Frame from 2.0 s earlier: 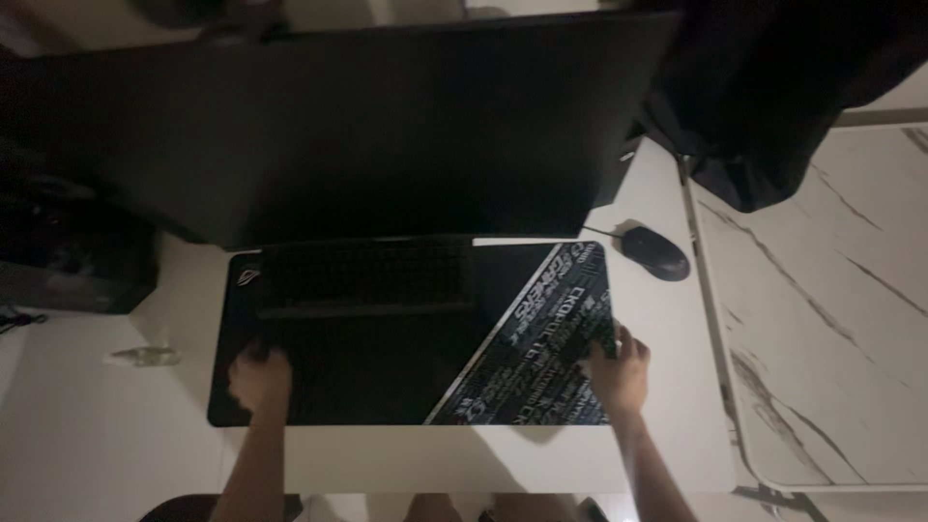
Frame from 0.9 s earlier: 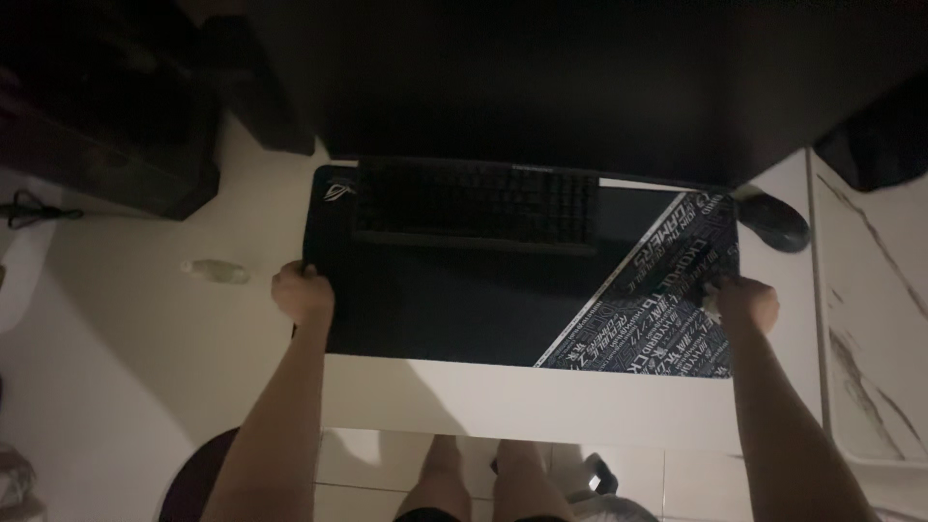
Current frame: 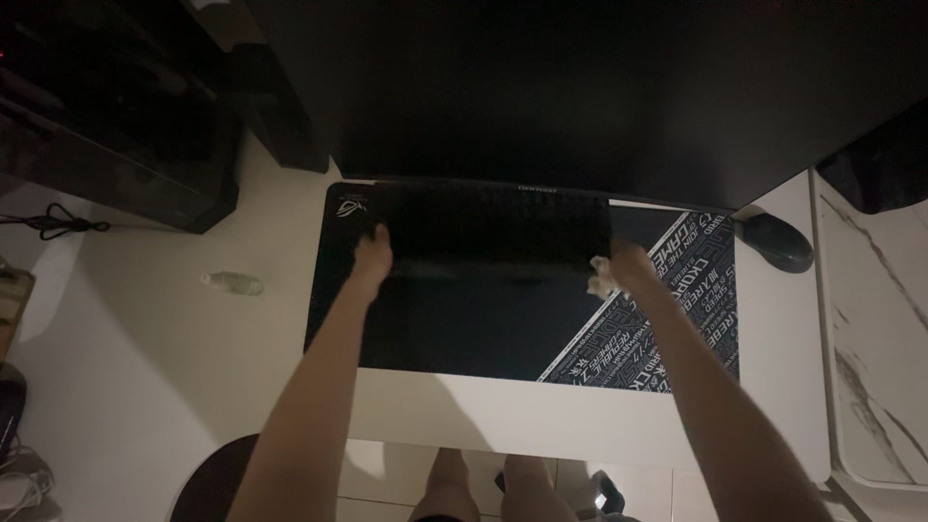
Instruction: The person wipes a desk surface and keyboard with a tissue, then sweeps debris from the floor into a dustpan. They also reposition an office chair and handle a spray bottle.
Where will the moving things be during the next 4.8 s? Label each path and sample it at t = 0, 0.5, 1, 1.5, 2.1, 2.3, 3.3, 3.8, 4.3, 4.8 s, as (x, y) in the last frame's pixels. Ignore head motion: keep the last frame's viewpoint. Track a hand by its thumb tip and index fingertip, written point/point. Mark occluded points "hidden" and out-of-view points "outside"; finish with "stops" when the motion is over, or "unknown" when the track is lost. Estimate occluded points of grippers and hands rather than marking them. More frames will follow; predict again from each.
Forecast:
large black printed desk mat: (525, 287) (525, 287) (525, 287) (525, 287) (556, 275) (556, 273) (517, 247) stops
black keyboard: (496, 235) (535, 295) (530, 272) (497, 248) stops
crumpled white tissue: (600, 277) (629, 368) (623, 327) (657, 336) (709, 326) (705, 327) (546, 319) (324, 330) (213, 284) (185, 263)
left hand: (377, 228)/(365, 241) (422, 284)/(417, 282) (424, 279)/(405, 279) (404, 278)/(384, 265) (358, 241)/(343, 250) (355, 237)/(341, 245) (327, 371)/(290, 354) (216, 427)/(201, 393) (63, 406)/(51, 386) (92, 381)/(70, 360)
right hand: (606, 290)/(612, 263) (644, 342)/(650, 345) (646, 298)/(643, 299) (683, 311)/(686, 321) (727, 306)/(739, 321) (724, 305)/(740, 319) (540, 340)/(542, 310) (321, 361)/(315, 332) (222, 317)/(232, 286) (201, 276)/(181, 260)

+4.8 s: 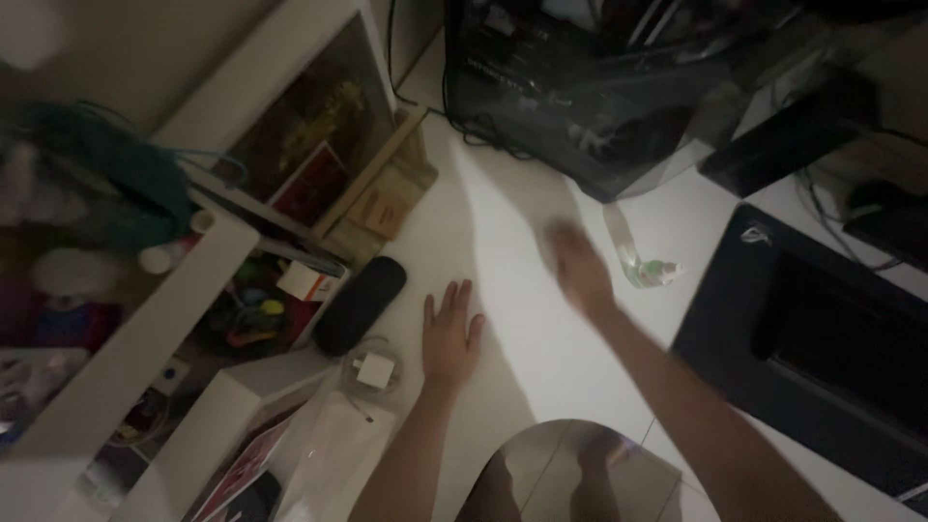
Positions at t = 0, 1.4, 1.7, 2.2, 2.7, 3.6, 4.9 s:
crumpled white tissue: (555, 238) outside outside outside outside outside (729, 278)
left hand: (481, 316)/(466, 283) (686, 454)/(666, 394) outside/(837, 489) outside outside (702, 409)/(661, 364) (706, 370)/(707, 340)
right hand: (564, 257)/(553, 233) outside outside outside outside outside (719, 302)/(738, 273)

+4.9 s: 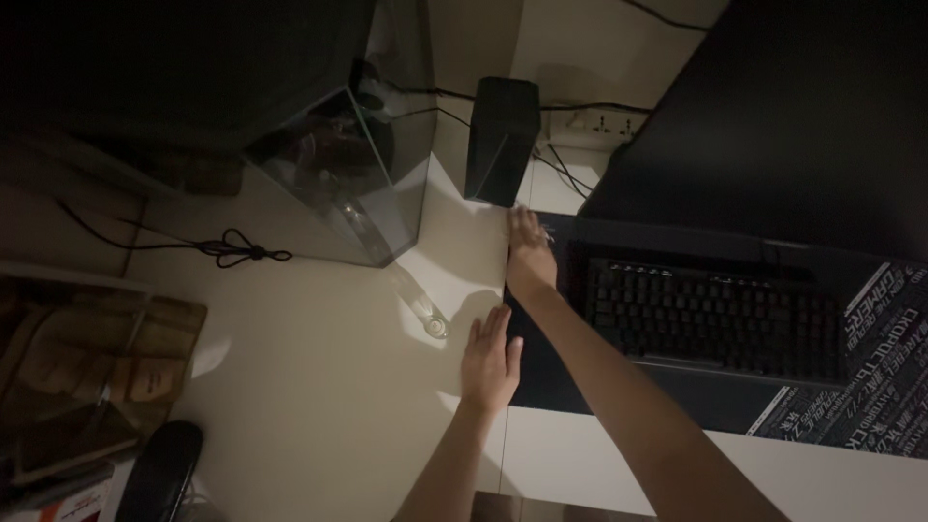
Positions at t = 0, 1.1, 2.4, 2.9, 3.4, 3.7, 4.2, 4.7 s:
crumpled white tissue: (521, 226) (540, 218) (409, 345) (484, 342) (492, 352) (482, 345) (487, 340) (458, 296)
small clear spray bottle: (434, 323) (434, 323) (483, 366) (529, 368) (553, 344) (554, 348) (541, 347) (508, 318)
left hand: (520, 339)/(508, 309) (524, 340)/(509, 312) (395, 349)/(404, 339) (473, 314)/(488, 309) (498, 324)/(502, 317) (484, 317)/(491, 304) (440, 300)/(488, 324) (439, 261)/(458, 282)
right hand: (527, 252)/(524, 218) (559, 232)/(544, 198) (469, 317)/(470, 356) (497, 322)/(507, 359) (535, 302)/(553, 347) (539, 307)/(554, 350) (525, 313)/(540, 354) (498, 285)/(508, 324)

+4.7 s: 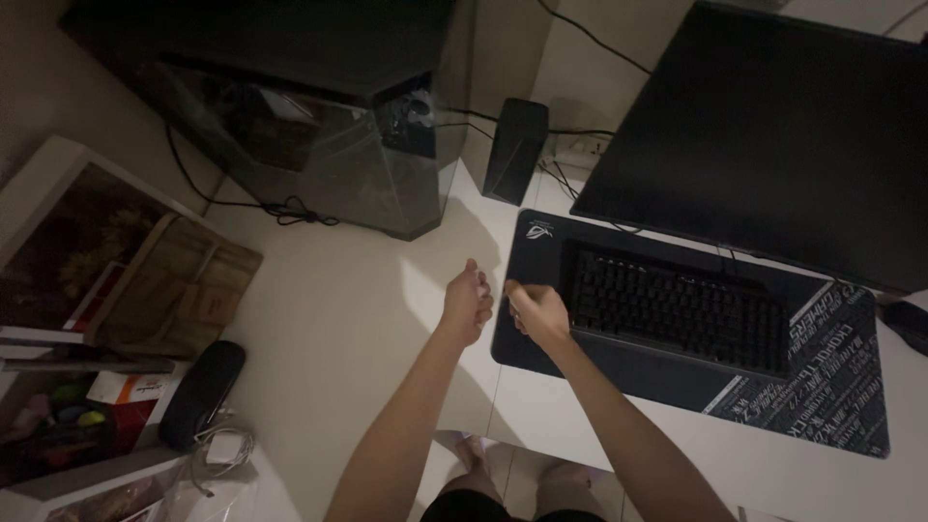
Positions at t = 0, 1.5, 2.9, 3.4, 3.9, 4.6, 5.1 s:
crumpled white tissue: (481, 289) (542, 268) (536, 239) (536, 232) (636, 263) (621, 265) (538, 245)
small clear spray bottle: (516, 307) (462, 298) stops
left hand: (472, 261)/(483, 278) (535, 322)/(526, 301) (536, 328)/(524, 299) (530, 328)/(521, 302) stops
right hand: (512, 282)/(515, 314) (556, 284)/(553, 268) (540, 254)/(541, 248) (541, 249)/(540, 237) (630, 259)/(644, 252) (621, 275)/(629, 260) (544, 265)/(543, 259)

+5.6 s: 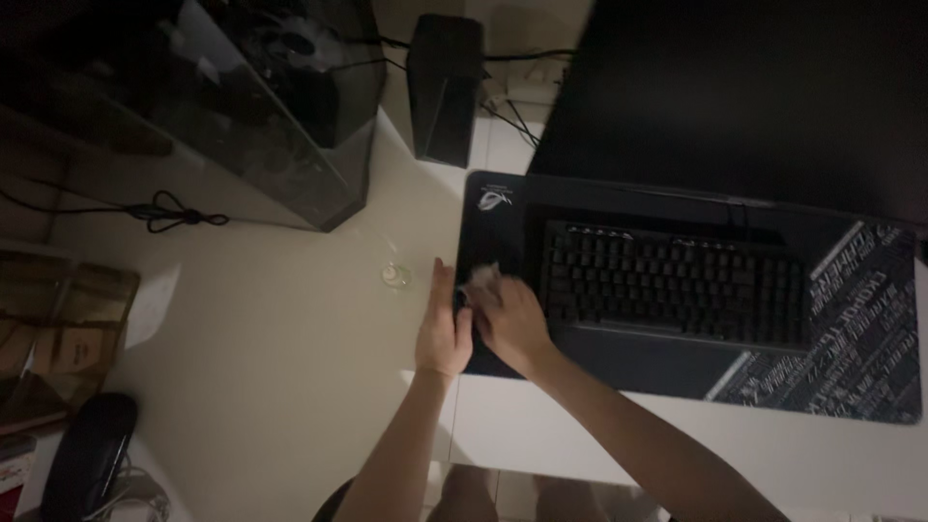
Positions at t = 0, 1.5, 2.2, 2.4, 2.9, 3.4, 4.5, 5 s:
crumpled white tissue: (483, 281) (664, 355) (820, 352) (794, 355) (894, 279) (775, 208) hidden (845, 406)
left hand: (465, 309)/(449, 267) (501, 339)/(481, 297) (714, 425)/(707, 383) (782, 401)/(779, 366) (818, 395)/(815, 358) (832, 378)/(831, 356) (792, 475)/(810, 451) (519, 444)/(523, 403)
right hand: (481, 308)/(474, 284) (654, 384)/(652, 339) (804, 374)/(816, 336) (807, 388)/(791, 354) (898, 309)/(891, 274) (817, 231)/(774, 206) (927, 431)/outside (784, 414)/(800, 398)

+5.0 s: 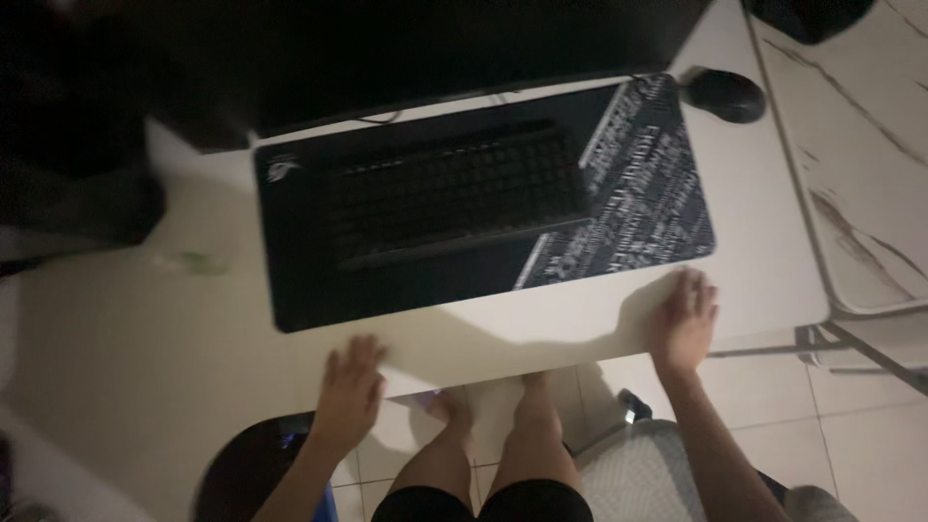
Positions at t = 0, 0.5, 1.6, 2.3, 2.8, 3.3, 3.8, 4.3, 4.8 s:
crumpled white tissue: (684, 283) (466, 319) (261, 392) (232, 341) (326, 309) (306, 261) (300, 215) (302, 225) (478, 329)
left hand: (381, 381)/(380, 345) (276, 380)/(246, 357) (226, 385)/(208, 363) (235, 378)/(203, 360) (277, 343)/(239, 325) (311, 306)/(285, 282) (310, 305)/(280, 280) (310, 303)/(283, 279) (295, 304)/(274, 302)
right hand: (642, 305)/(644, 286) (455, 350)/(454, 325) (281, 403)/(258, 391) (254, 366)/(235, 345) (346, 318)/(322, 308) (310, 283)/(307, 271) (317, 226)/(300, 219) (311, 246)/(301, 223) (482, 306)/(476, 310)

